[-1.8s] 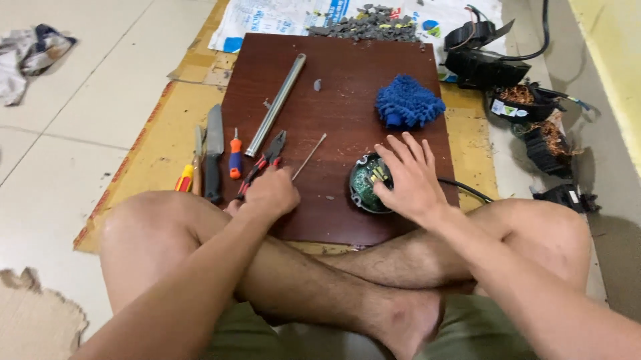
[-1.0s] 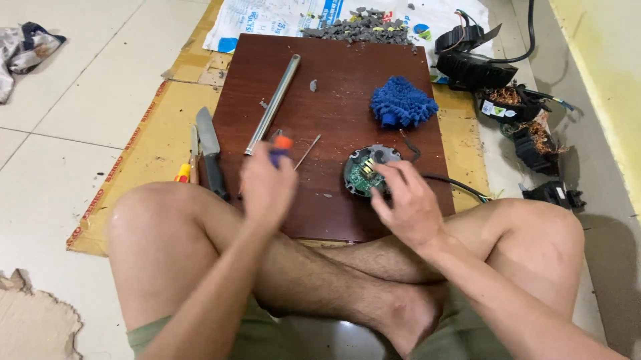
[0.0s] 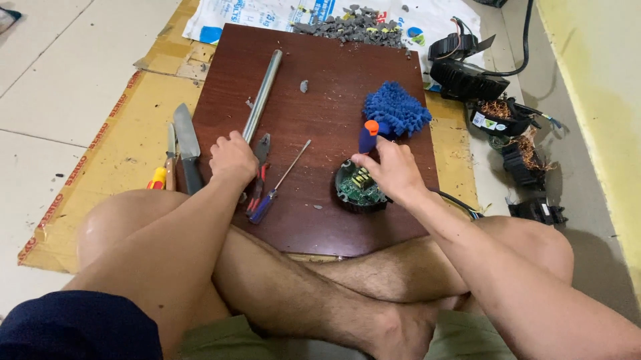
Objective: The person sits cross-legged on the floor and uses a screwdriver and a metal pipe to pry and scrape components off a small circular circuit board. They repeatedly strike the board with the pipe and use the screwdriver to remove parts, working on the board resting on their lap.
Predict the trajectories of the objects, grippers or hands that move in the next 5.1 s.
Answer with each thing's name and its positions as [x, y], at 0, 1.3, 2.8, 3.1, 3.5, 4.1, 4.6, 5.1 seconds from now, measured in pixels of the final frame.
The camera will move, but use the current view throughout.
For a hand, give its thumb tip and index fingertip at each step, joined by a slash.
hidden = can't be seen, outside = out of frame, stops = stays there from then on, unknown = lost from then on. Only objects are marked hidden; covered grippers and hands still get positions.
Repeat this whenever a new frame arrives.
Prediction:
orange and blue screwdriver: [369, 138] [395, 176] [432, 166] [431, 168] [429, 170] [409, 173] stops
shiny metal pipe: [260, 102] [326, 210] [338, 280] [339, 277] [339, 279] [339, 277] [360, 268] [364, 257]
round circuit board in black housing: [362, 184] [395, 219] [405, 216] [404, 215] [404, 215] [402, 220] stops
left hand: [249, 151]/[234, 141] [340, 213]/[337, 235] [346, 273]/[337, 285] [347, 270]/[335, 279] [346, 272]/[335, 280] [346, 264]/[332, 267] [370, 249]/[347, 252] [376, 237]/[351, 239]
right hand: [353, 157]/[367, 163] [378, 199]/[397, 200] [405, 184]/[422, 184] [404, 185]/[419, 187] [402, 185]/[417, 184] [395, 195]/[411, 190] [394, 191]/[417, 191] [393, 194]/[412, 192]

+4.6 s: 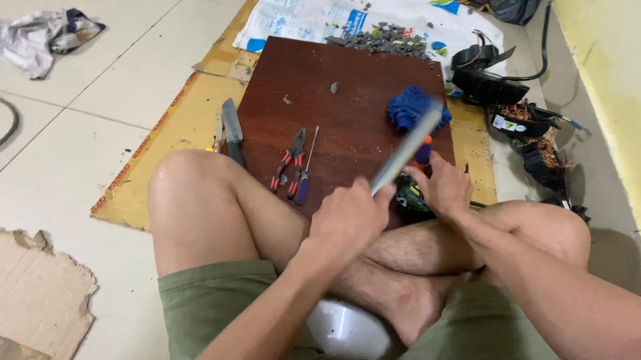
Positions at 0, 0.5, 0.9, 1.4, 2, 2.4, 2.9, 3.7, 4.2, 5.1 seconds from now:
orange and blue screwdriver: [424, 153] [422, 156] [421, 157] [421, 154] [421, 154] [421, 157] [416, 161] [379, 191] [382, 195] [388, 203]
shiny metal pipe: [376, 188] [380, 184] [381, 165] [393, 160] [383, 159] [383, 179] [340, 164] [353, 163] stops
round circuit board in black housing: [413, 196] [412, 200] [412, 198] [413, 198] [412, 196] [414, 196] [420, 192] [396, 203] [404, 206] [392, 198]
left hand: [384, 191]/[365, 203] [390, 186]/[368, 196] [391, 165]/[368, 179] [403, 162]/[380, 169] [394, 159]/[371, 173] [393, 181]/[371, 190] [344, 169]/[329, 171] [405, 154]/[392, 185] [395, 188]/[383, 191] [407, 218]/[390, 201]
right hand: [407, 169]/[429, 172] [406, 173]/[424, 174] [407, 173]/[425, 176] [408, 170]/[425, 173] [406, 169]/[426, 171] [408, 172]/[426, 177] [429, 180]/[456, 167] [388, 181]/[406, 179] [384, 167]/[386, 176] [395, 171]/[405, 177]

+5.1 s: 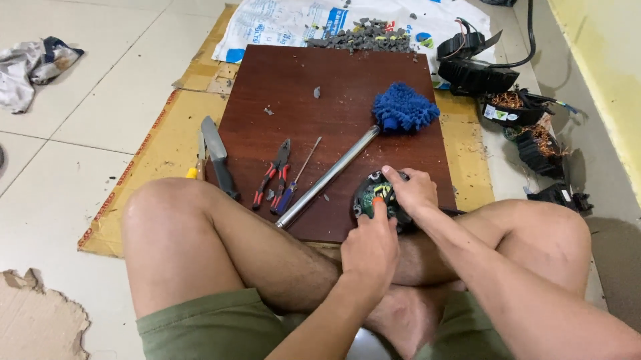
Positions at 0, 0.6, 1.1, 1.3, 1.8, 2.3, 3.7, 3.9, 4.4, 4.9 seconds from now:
orange and blue screwdriver: [378, 205] [377, 201] [350, 194] [348, 194] [340, 197] [333, 200] [339, 215] [339, 212] [348, 215] [356, 217]
round circuit board in black housing: [382, 200] [382, 195] [375, 206] [371, 208] [374, 210] [366, 218] [362, 211] [360, 211] [372, 216] [374, 207]
left hand: [393, 223]/[376, 206] [386, 221]/[368, 207] [356, 194]/[344, 193] [351, 187]/[341, 196] [352, 211]/[343, 208] [333, 190]/[331, 192] [339, 219]/[336, 216] [336, 216]/[334, 216] [360, 220]/[349, 219] [359, 228]/[354, 221]
right hand: [382, 172]/[394, 177] [395, 164]/[405, 173] [380, 168]/[380, 177] [380, 172]/[380, 181] [375, 174]/[377, 184] [364, 181]/[368, 191] [375, 214]/[368, 175] [371, 211]/[356, 173] [374, 207]/[349, 179] [374, 210]/[372, 172]

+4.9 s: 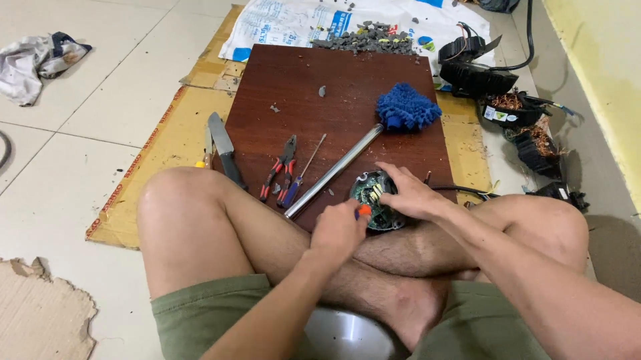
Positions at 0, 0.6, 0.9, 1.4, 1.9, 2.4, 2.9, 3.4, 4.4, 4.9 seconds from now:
left hand: [365, 218]/[360, 213] [363, 217]/[356, 217] [364, 219]/[359, 216] [362, 227]/[360, 221] [360, 217]/[363, 214] [362, 197]/[357, 198] [363, 224]/[370, 215] [354, 216]/[354, 209] [351, 206]/[354, 206] [366, 206]/[365, 210]
right hand: [379, 202]/[377, 167] [377, 205]/[379, 168] [386, 204]/[377, 167] [384, 204]/[376, 166] [379, 200]/[377, 166] [383, 198]/[375, 167] [374, 199]/[377, 169] [380, 202]/[378, 167] [381, 201]/[391, 170] [385, 203]/[395, 174]

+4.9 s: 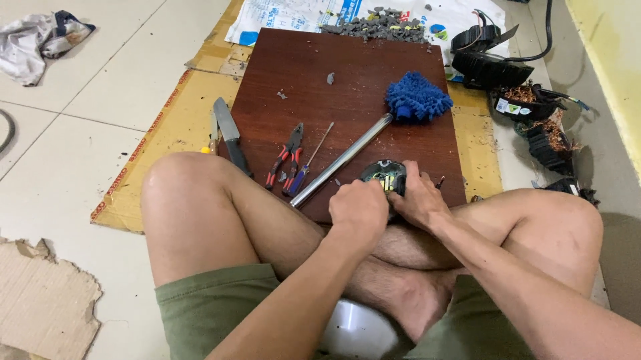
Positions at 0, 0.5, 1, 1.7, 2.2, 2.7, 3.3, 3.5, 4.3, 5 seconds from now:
left hand: [372, 198]/[371, 202] [362, 196]/[363, 199] [366, 199]/[363, 198] [392, 192]/[391, 198] [364, 197]/[361, 197] [364, 203]/[366, 198] [363, 202]/[359, 198] [365, 205]/[362, 206] [365, 207]/[360, 207] [360, 201]/[357, 202]

